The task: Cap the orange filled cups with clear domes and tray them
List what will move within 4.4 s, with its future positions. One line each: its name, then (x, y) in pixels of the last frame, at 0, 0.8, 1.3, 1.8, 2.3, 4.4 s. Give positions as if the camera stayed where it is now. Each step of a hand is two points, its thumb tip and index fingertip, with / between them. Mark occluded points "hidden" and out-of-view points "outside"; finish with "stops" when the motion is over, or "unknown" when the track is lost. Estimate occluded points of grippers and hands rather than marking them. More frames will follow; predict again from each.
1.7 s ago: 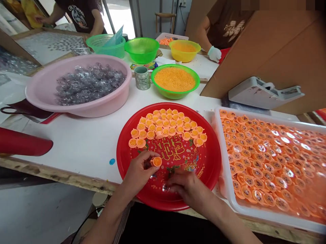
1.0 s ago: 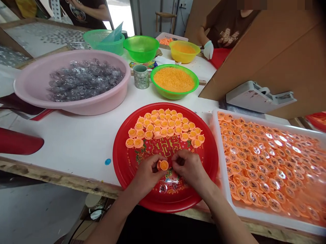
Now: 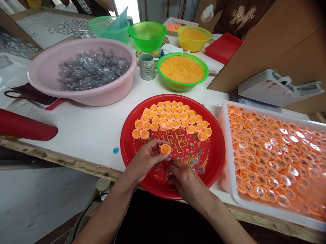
orange filled cup: (165, 149) (164, 152) (182, 167) (181, 165) (184, 163) hidden
clear plastic dome: (170, 174) (177, 166) (184, 166) (182, 164) (184, 160) hidden
left hand: (170, 154)/(168, 145) (169, 153)/(167, 148) (189, 173)/(194, 172) (185, 171)/(191, 159) (187, 170)/(189, 156) (202, 153)/(201, 153)
right hand: (175, 178)/(166, 177) (181, 173)/(182, 174) (186, 169)/(188, 168) (185, 168)/(184, 168) (186, 167)/(185, 157) (261, 106)/(258, 111)

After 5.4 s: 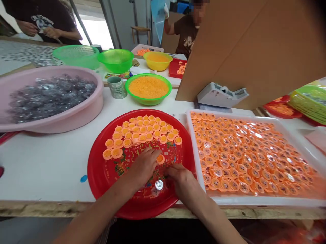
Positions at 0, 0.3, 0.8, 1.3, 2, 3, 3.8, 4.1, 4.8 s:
orange filled cup: (160, 159) (160, 163) (149, 167) (144, 175) (150, 173) (133, 168) (132, 168) (132, 169) (133, 170)
left hand: (155, 162)/(162, 161) (156, 166)/(160, 154) (151, 170)/(151, 164) (150, 179)/(151, 171) (154, 175)/(153, 166) (134, 165)/(134, 162) stops
right hand: (172, 176)/(161, 178) (162, 188)/(153, 187) (160, 182)/(161, 170) (161, 183)/(162, 171) (161, 174)/(163, 170) (164, 176)/(158, 179) (154, 176)/(149, 181) (159, 170)/(152, 173) (153, 167)/(153, 173)

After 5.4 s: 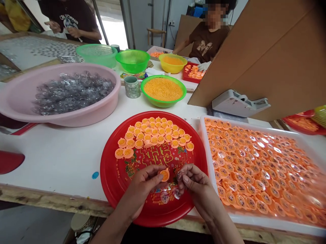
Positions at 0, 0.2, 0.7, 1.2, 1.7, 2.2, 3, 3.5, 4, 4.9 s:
orange filled cup: (164, 175) (164, 173) (167, 174) (170, 186) (171, 180) (174, 184) (169, 176) (185, 164) hidden hidden
orange filled cup: (175, 144) (175, 144) (175, 144) (175, 144) (175, 144) (175, 144) (175, 144) (175, 144) (175, 144) (166, 165)
clear plastic dome: (180, 176) (183, 173) (186, 174) (171, 184) (171, 178) (174, 180) (169, 173) (185, 161) hidden hidden
left hand: (167, 173)/(167, 168) (165, 170)/(166, 166) (167, 171)/(168, 168) (172, 182)/(176, 180) (174, 186)/(173, 176) (177, 191)/(174, 184) (172, 178)/(167, 170) (186, 165)/(177, 150) (154, 157)/(153, 153) (163, 165)/(170, 167)
right hand: (183, 176)/(182, 174) (187, 174)/(184, 165) (188, 174)/(187, 170) (179, 187)/(174, 190) (175, 188)/(177, 185) (180, 191)/(179, 191) (175, 184)/(172, 174) (192, 166)/(191, 161) (241, 117)/(240, 119) (185, 178)/(178, 179)

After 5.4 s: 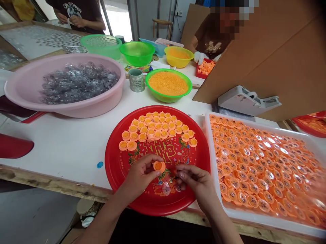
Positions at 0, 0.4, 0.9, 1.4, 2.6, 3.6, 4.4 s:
orange filled cup: (159, 166) (159, 168) (164, 171) (171, 174) (174, 179) (173, 190) (176, 192)
clear plastic dome: (175, 173) (175, 177) (175, 177) (179, 174) (175, 176) (174, 173) (166, 184)
left hand: (161, 169)/(163, 162) (164, 172)/(164, 163) (168, 176)/(169, 166) (173, 178)/(175, 167) (174, 182)/(180, 173) (173, 173)/(171, 168) (168, 186)/(177, 180)
right hand: (178, 174)/(176, 168) (178, 176)/(177, 168) (177, 178)/(179, 169) (180, 172)/(180, 167) (182, 180)/(180, 179) (173, 176)/(174, 170) (178, 189)/(173, 186)

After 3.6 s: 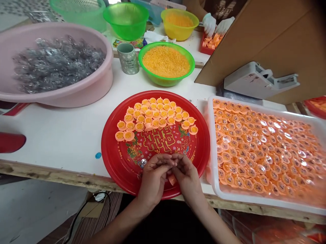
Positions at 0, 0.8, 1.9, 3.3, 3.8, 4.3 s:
orange filled cup: (172, 179) (174, 180) (180, 177) (191, 164) hidden hidden
clear plastic dome: (173, 163) (165, 172) (180, 173) (190, 161) hidden hidden
left hand: (172, 163)/(170, 158) (167, 174)/(176, 168) (176, 176)/(187, 175) (187, 168)/(188, 156) unknown
right hand: (172, 166)/(173, 159) (177, 177)/(172, 175) (186, 180)/(185, 172) (199, 167)/(196, 161) unknown

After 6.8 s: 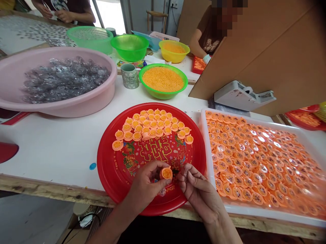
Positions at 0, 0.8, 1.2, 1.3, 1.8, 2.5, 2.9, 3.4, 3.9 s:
orange filled cup: (167, 174) (174, 178) (174, 178) (174, 177) (175, 176) (176, 172) (188, 159) hidden hidden
clear plastic dome: (183, 172) (176, 176) (174, 176) (174, 175) (175, 173) (176, 168) (189, 156) hidden hidden
left hand: (172, 179)/(170, 170) (175, 180)/(177, 174) (176, 183)/(178, 172) (177, 183)/(178, 174) (178, 183)/(178, 171) (176, 175)/(174, 167) unknown
right hand: (188, 175)/(186, 166) (177, 178)/(179, 174) (178, 177)/(177, 177) (178, 178)/(178, 177) (180, 181)/(181, 184) (180, 176)/(180, 171) (192, 162)/(194, 159) (275, 110)/(273, 111) (181, 172)/(178, 170)

